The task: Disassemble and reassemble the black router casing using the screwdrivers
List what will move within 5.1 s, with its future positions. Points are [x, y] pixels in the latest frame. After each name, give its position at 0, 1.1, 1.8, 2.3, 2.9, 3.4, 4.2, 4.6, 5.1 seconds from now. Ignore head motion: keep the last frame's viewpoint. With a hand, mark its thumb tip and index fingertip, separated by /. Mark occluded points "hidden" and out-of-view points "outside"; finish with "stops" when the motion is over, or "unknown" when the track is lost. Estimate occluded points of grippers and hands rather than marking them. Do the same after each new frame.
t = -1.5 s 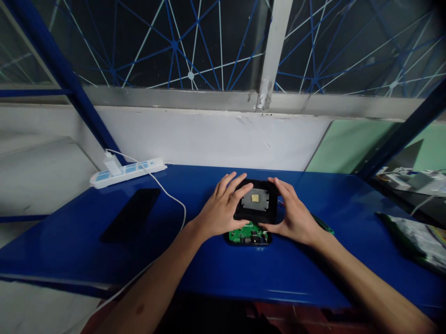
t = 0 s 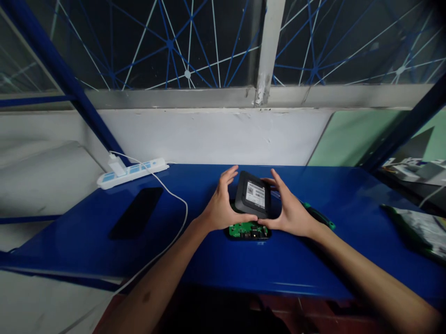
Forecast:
black router casing with white label: [253, 196] [252, 217] [251, 218] [250, 218] [250, 219] [250, 219] [247, 220] stops
small screwdriver with clear and red handle: [277, 196] [277, 196] [277, 196] [277, 196] [277, 196] [277, 196] [277, 196] [269, 192] [275, 179]
left hand: [257, 224]/[236, 169] [242, 244]/[249, 196] [244, 248]/[246, 198] [245, 251]/[245, 206] [246, 245]/[242, 206] [243, 245]/[243, 205] [240, 245]/[242, 205] [241, 247]/[242, 205] [238, 252]/[240, 207]
right hand: [260, 222]/[273, 169] [263, 246]/[255, 187] [263, 245]/[255, 187] [264, 247]/[254, 189] [263, 248]/[253, 194] [259, 233]/[252, 195] [298, 198]/[302, 201] [272, 196]/[268, 190] [279, 185]/[279, 175]

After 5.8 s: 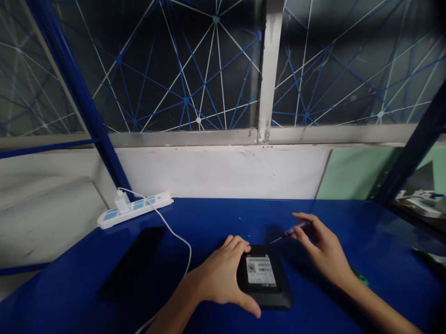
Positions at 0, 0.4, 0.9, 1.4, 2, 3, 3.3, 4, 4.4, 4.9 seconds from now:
small screwdriver with clear and red handle: [290, 232] [291, 231] [290, 230] [295, 229] [291, 233] [287, 231] [287, 231] [254, 212] [255, 213] [264, 214]
left hand: [261, 324]/[255, 254] [258, 319]/[255, 253] [259, 319]/[260, 250] [261, 316]/[261, 250] [263, 314]/[263, 250] [268, 315]/[264, 251] [272, 323]/[266, 251] [270, 316]/[263, 252] stops
right hand: [296, 228]/[294, 217] [296, 227]/[293, 215] [295, 228]/[292, 217] [303, 220]/[304, 210] [300, 223]/[299, 213] [296, 223]/[301, 214] [297, 223]/[301, 213] [262, 205]/[266, 199] [261, 206]/[266, 200] [273, 206]/[277, 200]

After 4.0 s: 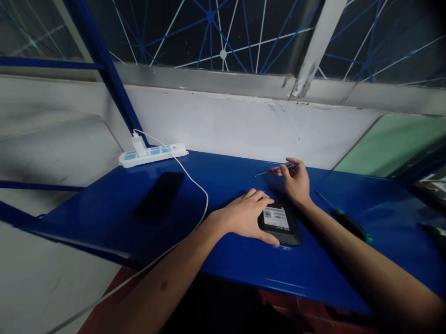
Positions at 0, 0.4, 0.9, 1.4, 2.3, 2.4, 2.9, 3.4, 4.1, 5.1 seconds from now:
small screwdriver with clear and red handle: [275, 169] [275, 170] [285, 171] [277, 173] [288, 173] [297, 177] [302, 197] [296, 202] [301, 185] [289, 187]
left hand: [280, 246]/[277, 204] [278, 246]/[276, 204] [279, 247]/[275, 202] [280, 247]/[275, 201] [278, 244]/[276, 202] [277, 245]/[275, 202] [274, 244]/[276, 201] [274, 243]/[275, 200] [264, 196]/[267, 189] [251, 187]/[256, 187]
right hand: [281, 165]/[286, 160] [280, 166]/[285, 161] [294, 167]/[298, 162] [283, 169]/[287, 163] [297, 166]/[301, 160] [306, 169]/[309, 161] [309, 183]/[306, 175] [301, 187]/[297, 179] [312, 179]/[315, 172] [299, 183]/[304, 180]

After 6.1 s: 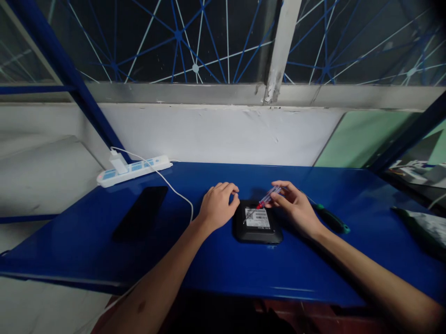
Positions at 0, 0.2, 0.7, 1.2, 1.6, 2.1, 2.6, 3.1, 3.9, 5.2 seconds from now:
small screwdriver with clear and red handle: [264, 201] [263, 203] [282, 199] [279, 201] [284, 194] [283, 189] stops
left hand: [232, 195]/[237, 195] [234, 196]/[238, 195] [246, 208]/[250, 202] [246, 210]/[249, 204] [246, 209]/[250, 204] [255, 248]/[255, 206] [260, 248]/[260, 204] [263, 252]/[261, 203] stops
right hand: [272, 193]/[272, 185] [272, 193]/[272, 185] [284, 183]/[280, 173] [280, 187]/[277, 175] [289, 181]/[288, 170] [290, 183]/[292, 167] [285, 182]/[290, 166] [288, 180]/[292, 168] [290, 180]/[292, 167] [296, 177]/[294, 165]

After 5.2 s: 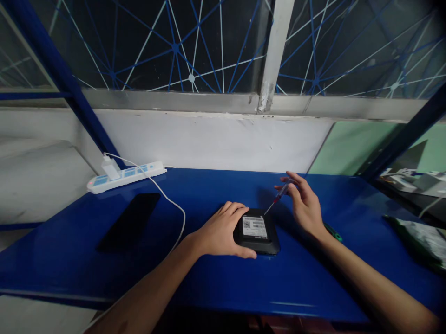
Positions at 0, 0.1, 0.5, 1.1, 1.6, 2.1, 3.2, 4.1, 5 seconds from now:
black router casing with white label: [256, 231] [257, 230] [255, 224] [253, 219] [253, 219] [253, 219] [253, 219] [253, 219] [259, 225]
small screwdriver with clear and red handle: [278, 198] [279, 195] [284, 195] [278, 202] [277, 202] [277, 204] [277, 203] [278, 202] [265, 205]
left hand: [256, 262]/[255, 210] [256, 262]/[254, 210] [257, 252]/[249, 204] [255, 242]/[246, 201] [254, 243]/[244, 200] [253, 244]/[243, 199] [254, 244]/[244, 198] [253, 245]/[244, 199] [260, 252]/[251, 205]
right hand: [289, 184]/[287, 172] [288, 185]/[287, 171] [288, 186]/[296, 171] [281, 192]/[282, 177] [287, 189]/[282, 177] [284, 188]/[280, 176] [282, 190]/[280, 176] [288, 188]/[281, 174] [272, 199]/[275, 181]

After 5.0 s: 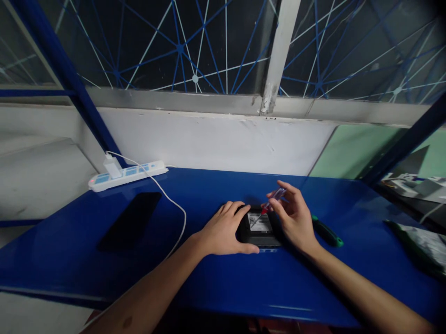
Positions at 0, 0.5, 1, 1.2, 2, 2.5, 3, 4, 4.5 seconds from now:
small screwdriver with clear and red handle: [267, 208] [263, 210] [265, 211] [267, 211] [265, 209] [264, 210] [263, 210] [288, 201] [285, 216]
left hand: [260, 255]/[252, 207] [261, 257]/[253, 208] [259, 257]/[253, 208] [258, 257]/[253, 209] [259, 257]/[253, 209] [259, 257]/[254, 208] [258, 256]/[253, 208] [255, 253]/[250, 206] [250, 248]/[246, 204]
right hand: [274, 201]/[277, 184] [279, 202]/[275, 185] [276, 202]/[275, 183] [273, 202]/[274, 191] [279, 203]/[274, 185] [279, 203]/[274, 187] [277, 205]/[273, 186] [288, 186]/[288, 178] [276, 196]/[275, 189]

